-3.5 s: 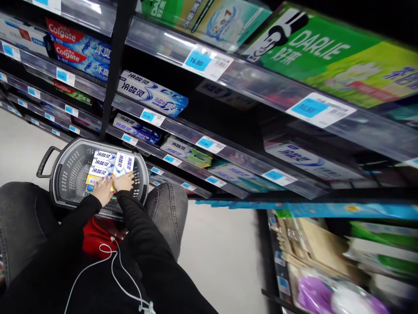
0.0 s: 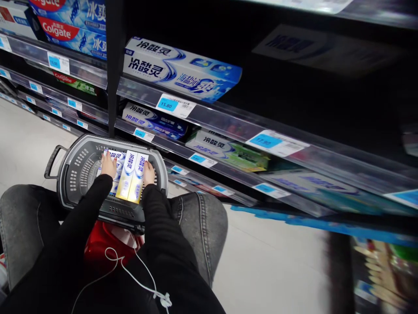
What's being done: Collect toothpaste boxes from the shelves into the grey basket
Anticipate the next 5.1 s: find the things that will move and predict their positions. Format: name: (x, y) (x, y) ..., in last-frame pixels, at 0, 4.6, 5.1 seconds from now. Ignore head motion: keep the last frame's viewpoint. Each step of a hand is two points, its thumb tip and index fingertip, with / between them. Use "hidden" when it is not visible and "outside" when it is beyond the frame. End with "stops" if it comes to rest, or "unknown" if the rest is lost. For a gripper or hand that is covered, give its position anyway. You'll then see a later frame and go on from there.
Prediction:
white and yellow toothpaste box: (323, 51) hidden (270, 118)
left hand: (115, 161)/(110, 153) (109, 196)/(112, 192) (110, 197)/(114, 192)

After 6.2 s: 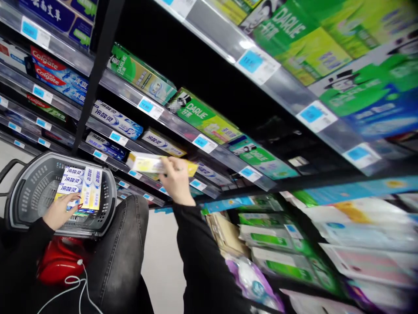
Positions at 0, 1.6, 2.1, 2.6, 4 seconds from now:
white and yellow toothpaste box: (162, 165) (67, 203) (79, 183) (78, 183) (83, 184)
right hand: (160, 171)/(157, 159) (67, 204)/(74, 203) (99, 189)/(99, 187) (96, 190)/(99, 187) (172, 147)/(168, 144)

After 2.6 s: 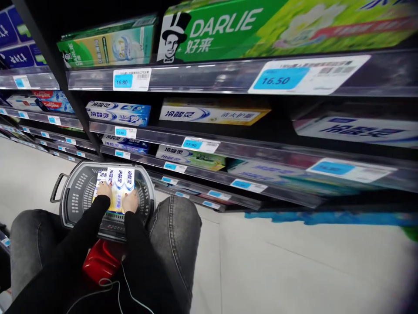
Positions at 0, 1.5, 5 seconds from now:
white and yellow toothpaste box: (214, 113) (208, 114) (210, 133)
left hand: (109, 184)/(105, 184) (80, 203)/(84, 206) unknown
right hand: (128, 195)/(132, 191) (194, 125)/(191, 121) unknown

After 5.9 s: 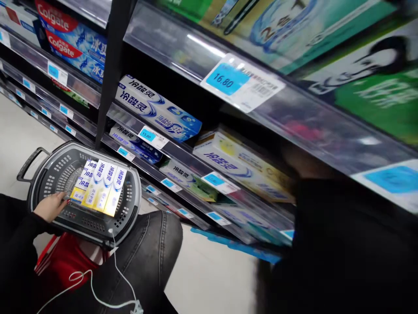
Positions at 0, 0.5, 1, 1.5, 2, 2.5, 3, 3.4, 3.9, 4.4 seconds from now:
white and yellow toothpaste box: hidden (229, 205) (91, 227) (87, 205) (85, 197) (81, 210) outside outside (70, 305) (77, 169)
left hand: (66, 200)/(68, 197) (70, 202)/(72, 196) (61, 213)/(73, 189) (59, 191)/(67, 193) (53, 194)/(59, 180) (56, 193)/(66, 191) (52, 238)/(72, 235) unknown

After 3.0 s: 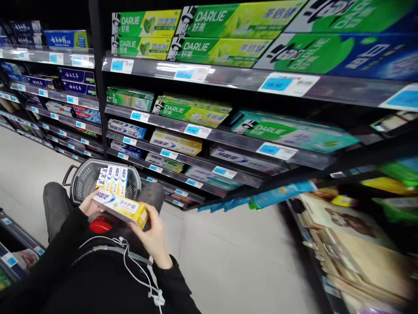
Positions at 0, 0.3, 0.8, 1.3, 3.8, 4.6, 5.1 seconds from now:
white and yellow toothpaste box: (120, 206) (129, 201) (111, 197) (102, 168) (105, 175) (105, 174) (108, 172)
left hand: (99, 191)/(107, 193) (103, 186)/(104, 187) (99, 205)/(104, 207) (104, 178)/(100, 177) stops
right hand: (131, 220)/(139, 203) (163, 201)/(159, 198) (143, 194)/(143, 188) (147, 197)/(155, 192) (125, 194)/(127, 191) (122, 197)/(127, 189) (124, 188)/(130, 183)

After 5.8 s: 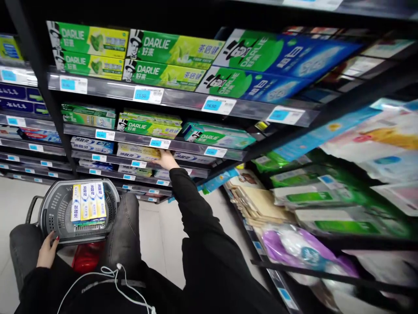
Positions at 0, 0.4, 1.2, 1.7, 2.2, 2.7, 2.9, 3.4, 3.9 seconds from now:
white and yellow toothpaste box: (139, 151) (140, 155) (115, 260) (103, 260) (94, 254) (94, 272) (88, 233) (99, 204) (88, 189)
left hand: (57, 237)/(55, 231) (57, 244)/(58, 235) (83, 283)/(85, 246) (61, 282)/(58, 247) (57, 247)/(58, 247) (41, 291)/(67, 264) (72, 258)/(78, 244) (93, 242)/(90, 228) (43, 250)/(28, 244)
right hand: (153, 161)/(156, 150) (151, 162)/(157, 156) (141, 245)/(139, 238) (142, 283)/(132, 239) (125, 251)/(121, 251) (126, 271)/(121, 236) (107, 227)/(107, 217) (95, 214)/(100, 209) (96, 197)/(93, 191)

